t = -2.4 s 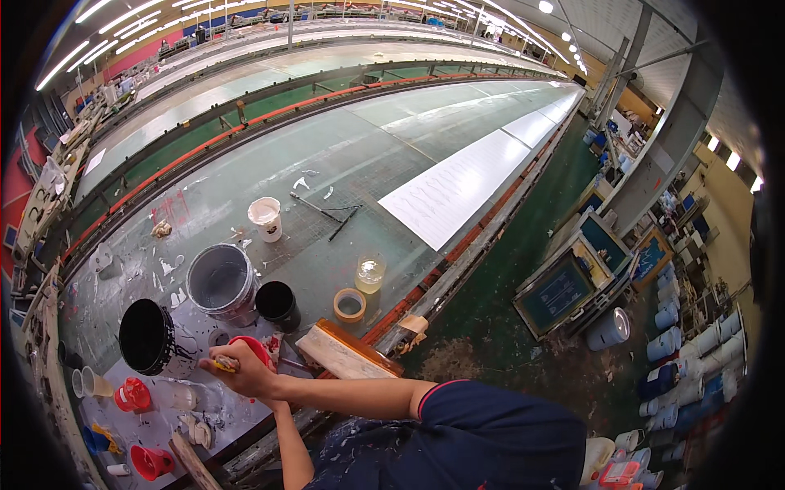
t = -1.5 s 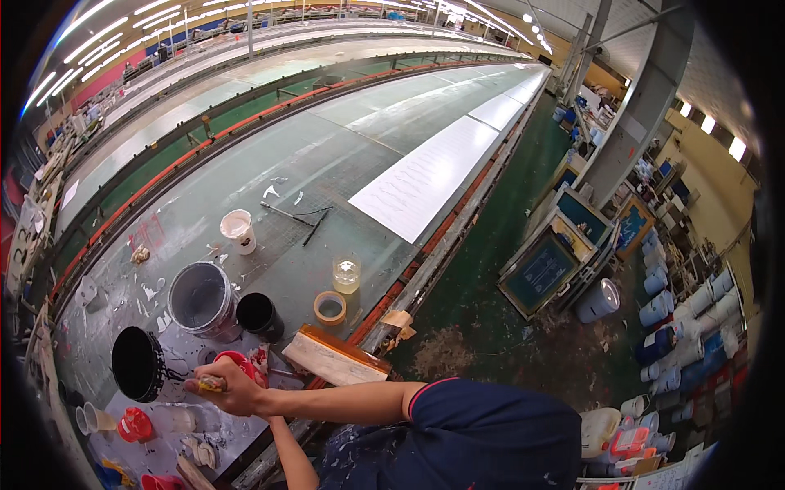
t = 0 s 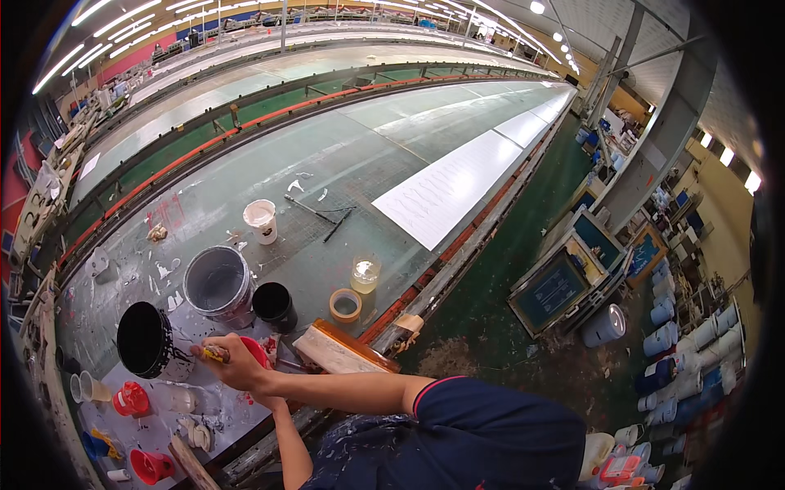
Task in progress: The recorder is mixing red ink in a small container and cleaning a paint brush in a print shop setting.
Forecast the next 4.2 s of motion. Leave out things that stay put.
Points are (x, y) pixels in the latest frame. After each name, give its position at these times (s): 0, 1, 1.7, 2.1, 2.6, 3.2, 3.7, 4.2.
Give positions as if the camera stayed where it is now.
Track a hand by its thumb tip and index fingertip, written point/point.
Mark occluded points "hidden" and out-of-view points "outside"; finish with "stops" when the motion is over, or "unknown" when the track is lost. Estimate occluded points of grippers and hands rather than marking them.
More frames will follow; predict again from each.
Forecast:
right hand: (191, 352)/(212, 360) (197, 359)/(222, 367) (186, 367)/(209, 372) (201, 350)/(226, 359) (185, 345)/(209, 358) (194, 348)/(216, 357) (196, 347)/(224, 356) (200, 359)/(224, 367)

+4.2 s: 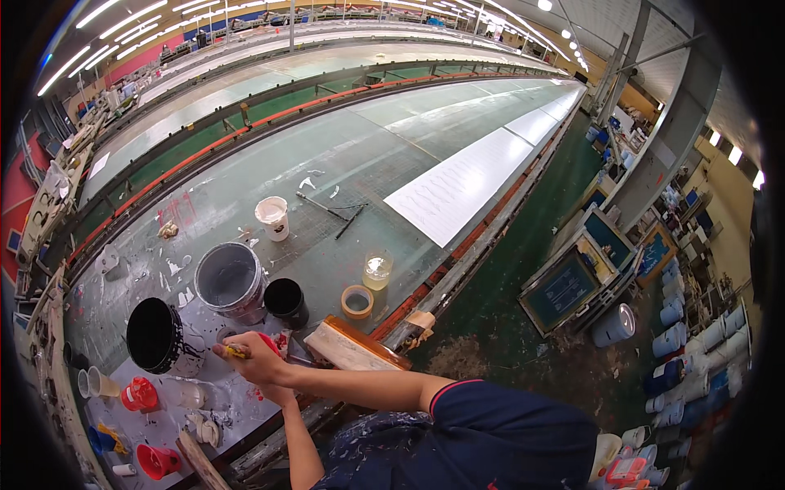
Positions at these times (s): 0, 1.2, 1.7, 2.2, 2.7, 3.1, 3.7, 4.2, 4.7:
ink spatula with yellow-taped handle: (237, 352) (227, 351) (231, 349) (227, 344) (214, 340) (218, 329) (204, 326) (218, 333) (213, 344)
left hand: (279, 367)/(264, 367) (284, 362)/(265, 363) (283, 365)/(265, 366) (283, 365)/(259, 366) (284, 363)/(254, 363) (283, 360)/(245, 367) stops
right hand: (214, 350)/(237, 359) (205, 353)/(229, 359) (208, 349)/(232, 355) (203, 346)/(228, 353) (193, 345)/(212, 351) (196, 330)/(216, 337) (181, 325)/(210, 337) (195, 334)/(216, 343) (194, 345)/(217, 350)

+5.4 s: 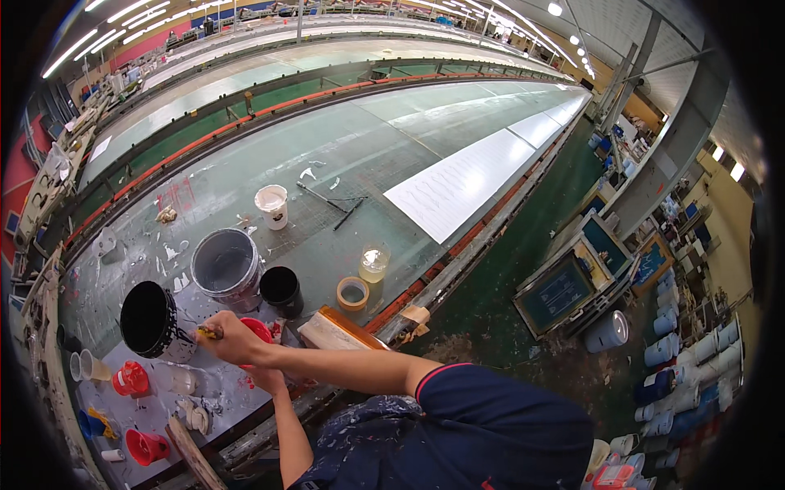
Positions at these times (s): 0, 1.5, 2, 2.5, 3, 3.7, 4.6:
ink spatula with yellow-taped handle: (211, 332) (223, 307) (211, 291) (224, 300) (209, 324) (240, 302) (231, 253)
left hand: (267, 351)/(239, 356) (278, 350)/(256, 351) (285, 346)/(242, 350) stops
right hand: (195, 336)/(216, 342) (208, 312)/(218, 304) (169, 180)/(208, 216) (215, 219)/(206, 238) (196, 257)/(189, 300) (244, 227)/(229, 252) (272, 110)/(214, 159)

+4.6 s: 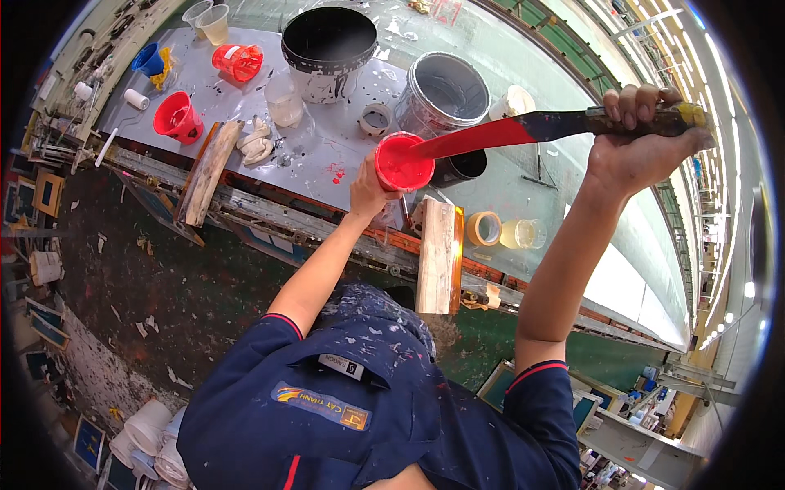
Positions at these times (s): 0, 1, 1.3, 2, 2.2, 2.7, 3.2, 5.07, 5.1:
ink spatula with yellow-taped handle: (558, 125) (369, 181) (373, 185) (381, 185) (381, 184) (381, 185) (379, 185) (444, 138) (446, 141)
left hand: (411, 197)/(378, 149) (397, 195)/(381, 176) (404, 194)/(377, 158) (407, 195)/(384, 157) (409, 194)/(381, 153) stops
right hand: (712, 161)/(658, 99) (466, 165)/(473, 167) (485, 157)/(486, 145) (469, 141)/(468, 140) (464, 138)/(463, 138) (458, 135)/(458, 134) (462, 139)/(464, 139) (471, 99)/(463, 119) (466, 98)/(458, 117)

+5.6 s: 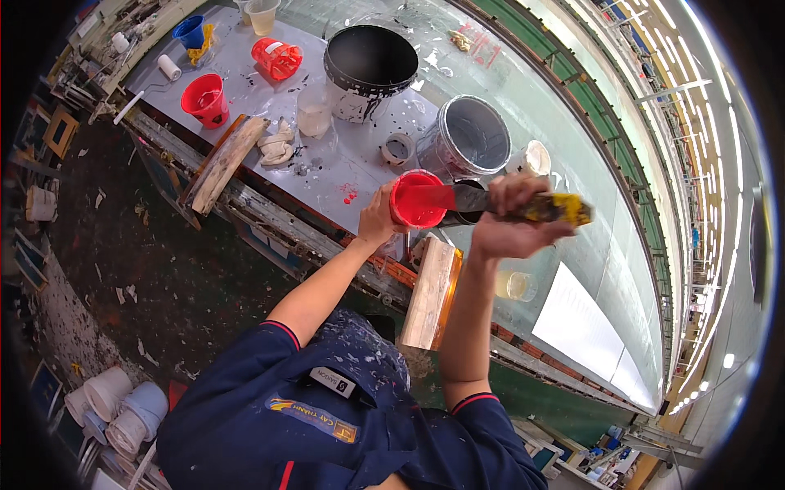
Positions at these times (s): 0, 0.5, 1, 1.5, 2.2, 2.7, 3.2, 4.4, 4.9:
ink spatula with yellow-taped handle: (481, 200) (473, 205) (498, 208) (503, 207) (490, 198) (493, 202) (493, 203) (488, 185) (487, 184)
left hand: (417, 229)/(396, 181) (408, 238)/(386, 194) (420, 225)/(391, 178) (417, 225)/(389, 178) (422, 222)/(396, 173) stops
right hand: (577, 235)/(522, 197) (531, 215)/(483, 197) (546, 217)/(502, 182) (538, 221)/(498, 187) (529, 198)/(490, 173) (540, 215)/(492, 181) (544, 221)/(502, 191) (536, 187)/(491, 170) (543, 186)/(497, 165)

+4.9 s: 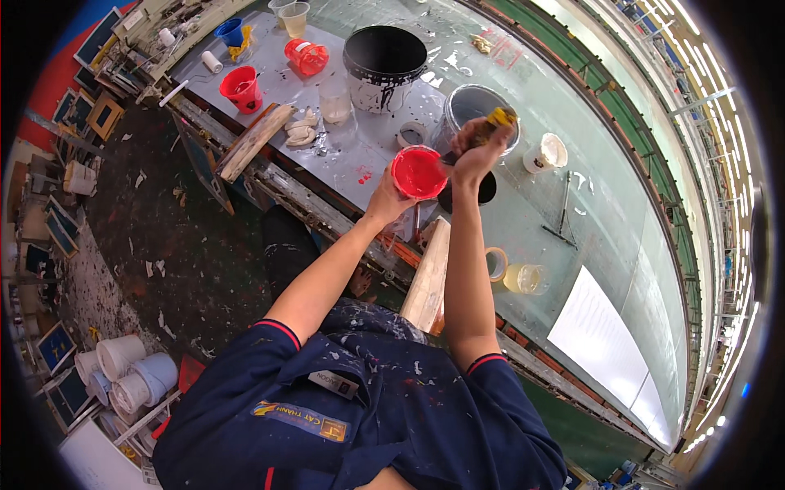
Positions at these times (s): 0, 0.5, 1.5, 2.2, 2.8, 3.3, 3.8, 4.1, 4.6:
ink spatula with yellow-taped handle: (469, 143) (470, 148) (475, 146) (468, 140) (438, 138) (475, 151) (478, 164) (471, 164) (480, 159)
right hand: (522, 139)/(480, 128) (519, 137)/(477, 131) (530, 133)/(485, 127) (527, 108)/(487, 115) (483, 101)/(431, 126) (527, 143)/(485, 136) (549, 165)/(497, 149) (535, 157)/(485, 148) (573, 152)/(521, 139)

